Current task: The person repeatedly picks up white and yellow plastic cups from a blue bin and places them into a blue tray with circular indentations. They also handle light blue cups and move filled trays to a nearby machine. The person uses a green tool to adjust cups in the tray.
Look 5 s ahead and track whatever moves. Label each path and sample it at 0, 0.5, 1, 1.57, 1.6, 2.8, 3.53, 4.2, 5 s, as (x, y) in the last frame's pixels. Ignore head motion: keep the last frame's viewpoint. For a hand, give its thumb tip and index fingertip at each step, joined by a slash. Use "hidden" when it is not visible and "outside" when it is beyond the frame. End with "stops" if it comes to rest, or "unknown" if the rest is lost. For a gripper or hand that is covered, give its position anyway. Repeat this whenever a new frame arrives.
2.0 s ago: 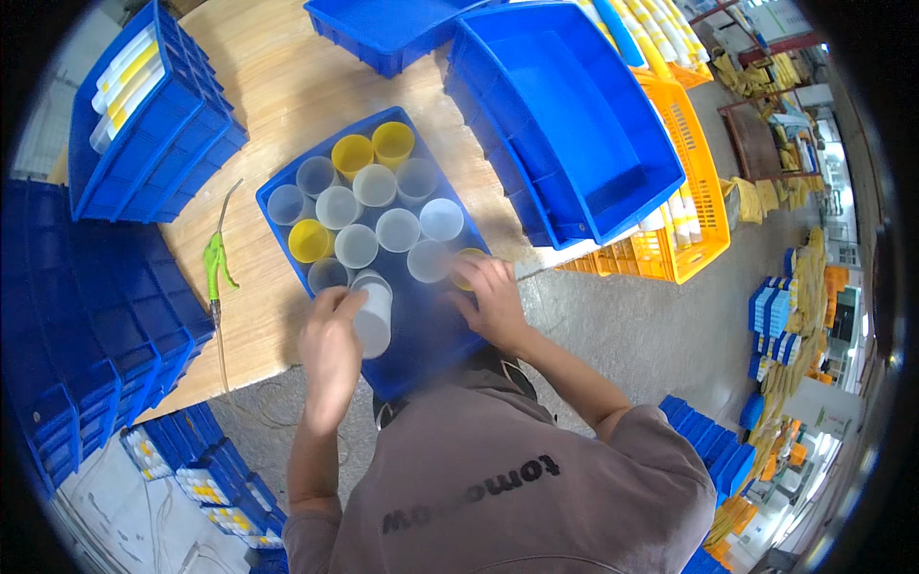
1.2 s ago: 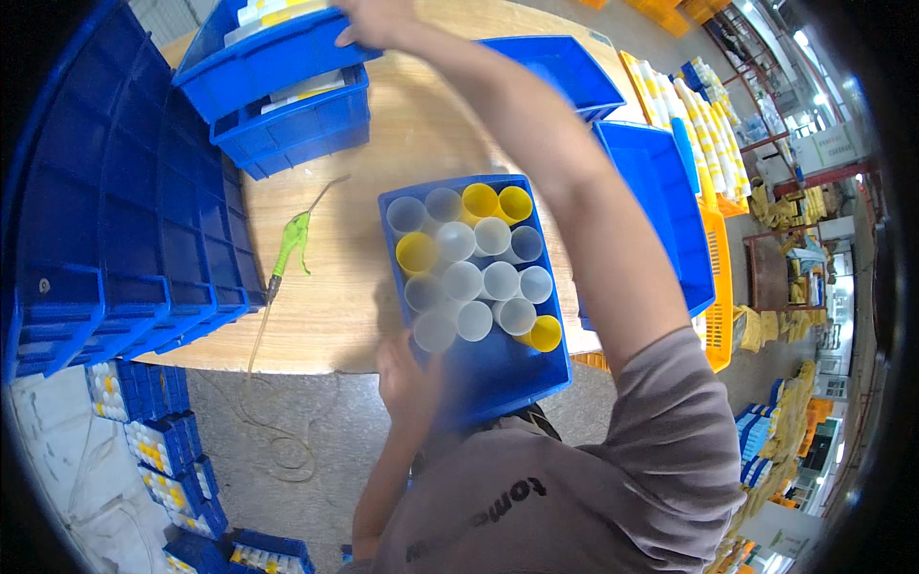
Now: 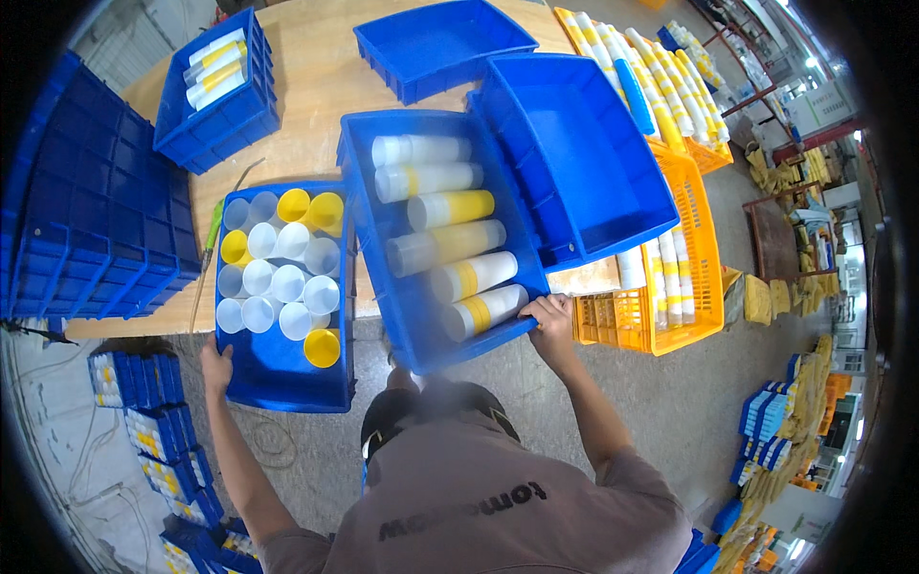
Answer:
clear and yellow cup stack: (445, 247) (440, 251) (427, 244) (276, 435) (278, 429) (248, 374) (275, 421) (266, 374) hidden
white and yellow cup stack: (475, 276) (475, 276) (475, 276) (475, 276) (475, 276) (475, 276) (475, 276) (460, 250) (175, 426)
left hand: (229, 347)/(221, 328) (238, 358)/(231, 343) (261, 358)/(224, 332) (233, 448)/(242, 431) (228, 449)/(236, 431) (220, 385)/(219, 377) (252, 424)/(256, 407) (253, 361)/(231, 325) (168, 437)/(155, 427)
right hand: (528, 317)/(525, 316) (410, 282)/(400, 237) (415, 276)/(419, 216) (313, 409)/(278, 385) (322, 397)/(291, 371) (342, 390)/(332, 356) (323, 387)/(321, 341) (467, 265)/(460, 232) (262, 395)/(272, 338)

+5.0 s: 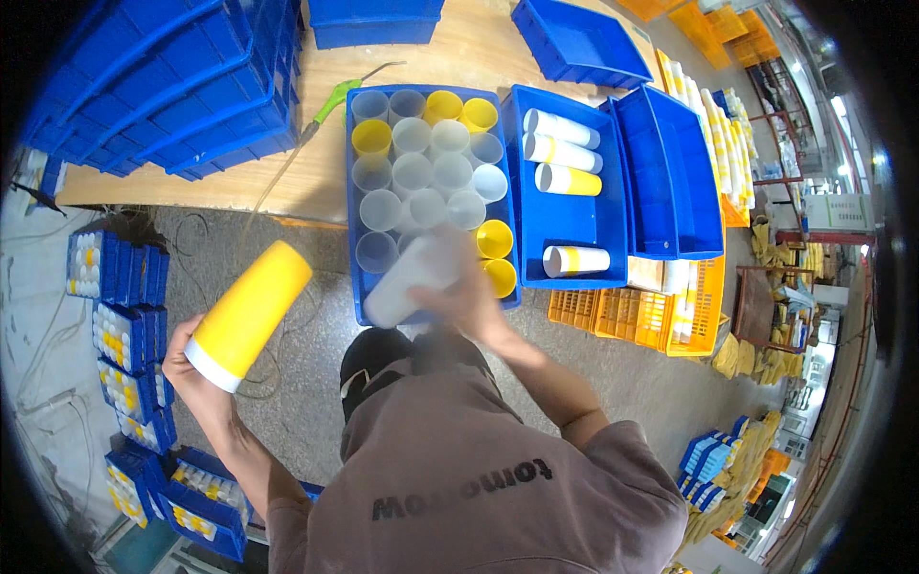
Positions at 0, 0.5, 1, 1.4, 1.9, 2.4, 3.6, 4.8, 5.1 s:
blue plastic bin: (431, 204) (431, 204) (431, 204) (431, 204) (416, 203) (366, 193) (131, 355) hidden hidden
white and yellow cup stack: (250, 316) (380, 297) (549, 288) (555, 272) (558, 206) (499, 144) (91, 290) (186, 366) (316, 247)
left hand: (232, 330)/(214, 313) (340, 313)/(331, 295) (490, 283)/(492, 270) (486, 274)/(490, 264) (441, 291)/(435, 294) (316, 272)/(331, 268) (148, 380)/(150, 377) (226, 324)/(223, 328) (296, 244)/(296, 239)
right hand: (408, 291)/(436, 230) (487, 262)/(473, 220) (493, 203)/(504, 151) (527, 243)/(518, 196) (541, 224)/(550, 177) (486, 129)/(492, 107) (124, 281)/(122, 258) (238, 357)/(247, 311) (511, 205)/(539, 199)

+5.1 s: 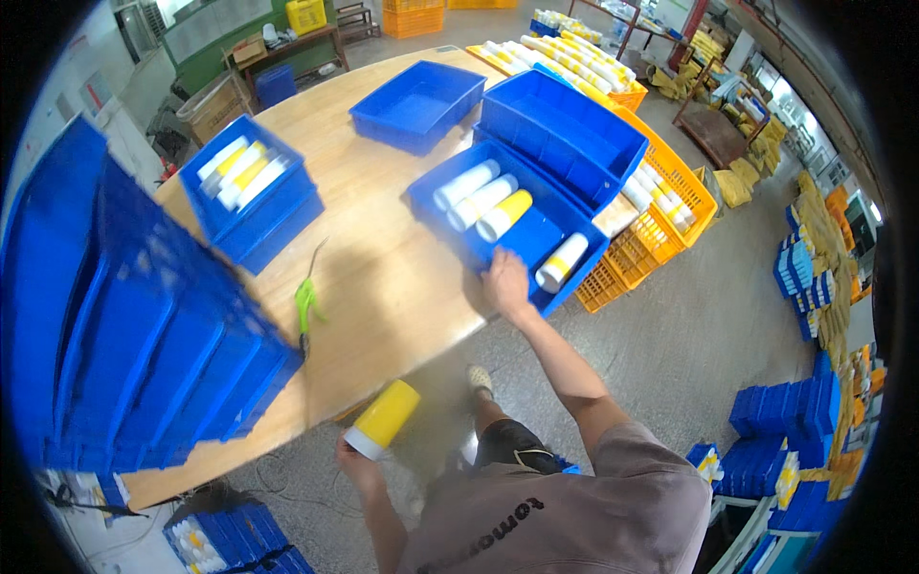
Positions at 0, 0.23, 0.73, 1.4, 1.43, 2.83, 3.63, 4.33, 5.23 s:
blue plastic bin: (505, 227) (484, 244) (470, 261) stops
white and yellow cup stack: (382, 419) (397, 323) (455, 171) (466, 166) stops
white translucent cup stack: (467, 184) (467, 184) (459, 255) (449, 216) (443, 217) (460, 199) hidden hidden hidden
white cup stack with yellow band: (482, 202) (482, 202) (482, 202) (482, 202) (482, 202) (465, 287) (443, 262) (402, 222) (467, 263)
left hand: (364, 427)/(362, 424) (375, 360)/(370, 354) (423, 198)/(420, 200) (422, 235)/(425, 227) (419, 237)/(421, 228) (438, 211)/(440, 203) (420, 264)/(426, 254) (376, 238)/(378, 225) (440, 265)/(447, 246)
right hand: (484, 273)/(497, 250) (445, 274)/(454, 266) (448, 285)/(445, 257) (464, 253)/(456, 214) (459, 254)/(451, 213) (464, 299)/(461, 279) (464, 283)/(449, 244) (446, 249)/(444, 222) (477, 253)/(454, 269)

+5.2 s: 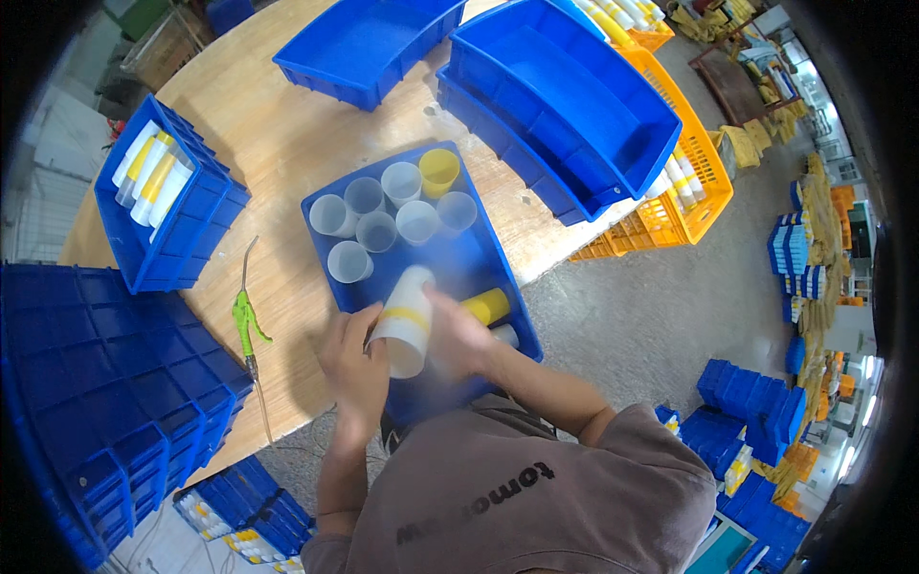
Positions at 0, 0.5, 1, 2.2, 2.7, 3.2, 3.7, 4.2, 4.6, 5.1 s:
white cup stack with yellow band: (405, 321) (384, 313) (379, 331) hidden hidden hidden hidden hidden hidden hidden
white and yellow cup stack: (477, 310) (477, 310) (461, 322) (410, 381) (413, 370) hidden hidden hidden hidden hidden
white cup stack with yellow band: (497, 342) (497, 342) (497, 342) (497, 342) (497, 342) (464, 355) (447, 376) (447, 369) (394, 396) (395, 373)
left hand: (368, 337)/(375, 311) (350, 320)/(358, 302) (358, 309)/(361, 294) (391, 330)/(390, 328) (375, 335)/(361, 336) (454, 376)/(442, 359) (421, 365)/(420, 358) (418, 370)/(428, 356) (370, 384)/(375, 371) (244, 260)/(231, 259)
right hand: (425, 284)/(397, 298) (436, 266)/(411, 273) (456, 343)/(446, 300) (486, 307)/(490, 297) (433, 364)/(435, 355) (475, 369)/(463, 334) (471, 380)/(472, 341) (481, 377)/(490, 335) (457, 391)/(462, 341) (472, 342)/(473, 309)

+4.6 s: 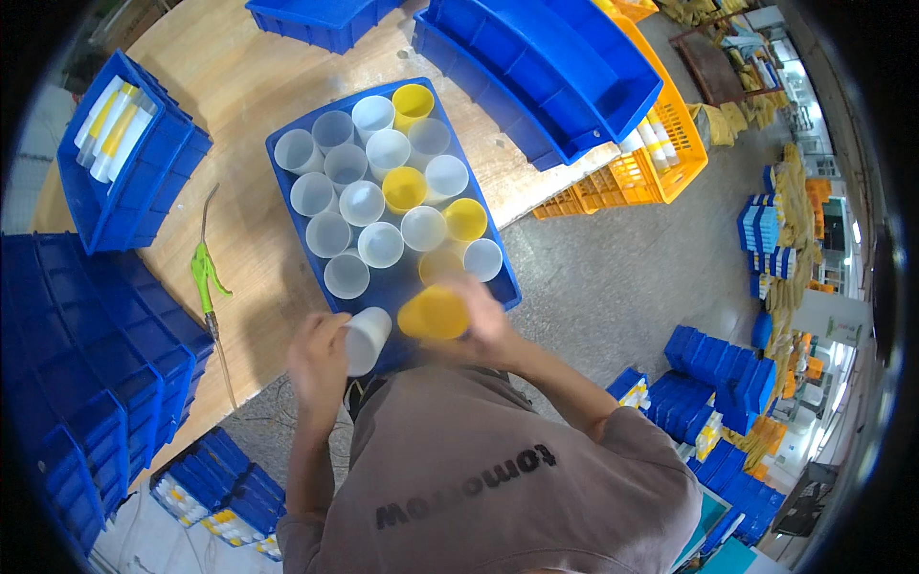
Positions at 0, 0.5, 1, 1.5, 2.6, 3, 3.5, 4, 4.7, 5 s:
blue plastic bin: (392, 227) (392, 227) (392, 227) (392, 227) (392, 227) (392, 227) (392, 227) (392, 227) (350, 272) (306, 491)
white cup stack with yellow band: (363, 340) (362, 318) (362, 318) hidden hidden hidden hidden hidden hidden hidden
white translucent cup stack: hidden (118, 145) (118, 147) (104, 104) (411, 342) (405, 367) (350, 361) hidden hidden hidden
left hand: (336, 329)/(341, 314) (203, 201)/(189, 201) (134, 131)/(130, 131) (130, 99)/(95, 111) (372, 338)/(380, 327) (355, 344)/(373, 326) (326, 350)/(327, 334) (326, 366)/(300, 358) (357, 353)/(348, 358) (340, 514)/(328, 513)
right hand: (431, 333)/(437, 276) (446, 280)/(447, 242) (490, 269)/(485, 235) (476, 271)/(483, 232) (474, 316)/(498, 264) (427, 372)/(424, 314) (418, 341)/(422, 284) (408, 382)/(357, 352) (412, 179)/(401, 170) (361, 360)/(342, 343)

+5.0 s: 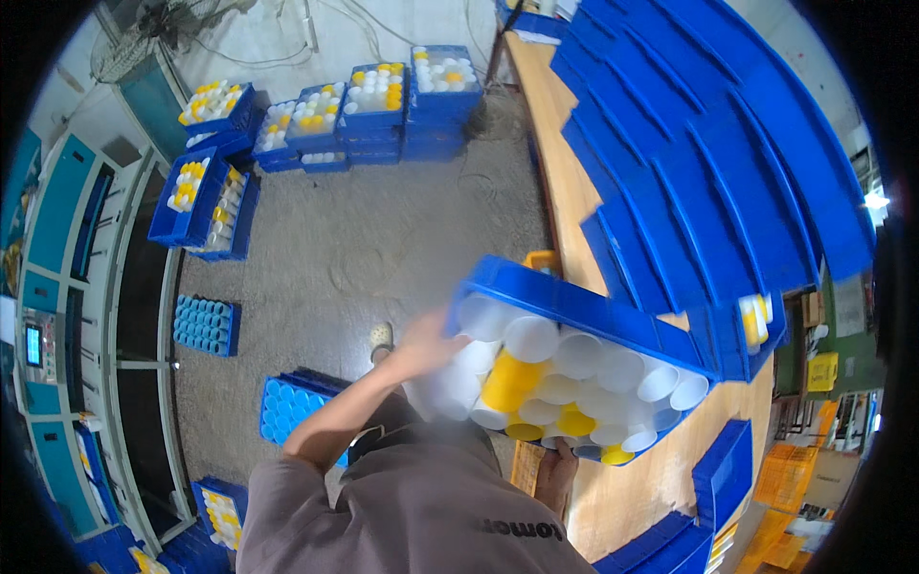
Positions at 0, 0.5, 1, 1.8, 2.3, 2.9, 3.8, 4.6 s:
blue plastic bin: (563, 370) (353, 165) (366, 82) (379, 73) hidden hidden hidden hidden
blue plastic bin: (747, 333) (747, 333) (747, 333) (747, 333) (747, 333) (755, 318) (620, 479) (616, 489)
white cup stack: (766, 295) (766, 295) (766, 295) (766, 295) (766, 295) (766, 295) (766, 295) (619, 430)
left hand: (468, 340)/(461, 316) (310, 228)/(311, 228) (347, 125)/(350, 133) (350, 230)/(344, 238) (458, 283)/(451, 286) (496, 318)/(492, 318) (619, 451)/(633, 439) (682, 453)/(688, 451)
right hand: (561, 438)/(571, 424) (433, 192)/(442, 187) (459, 158)/(465, 164) (425, 298)/(432, 306) (493, 385)/(499, 384) (741, 348)/(745, 345) (579, 541)/(584, 528) (662, 487)/(689, 483)

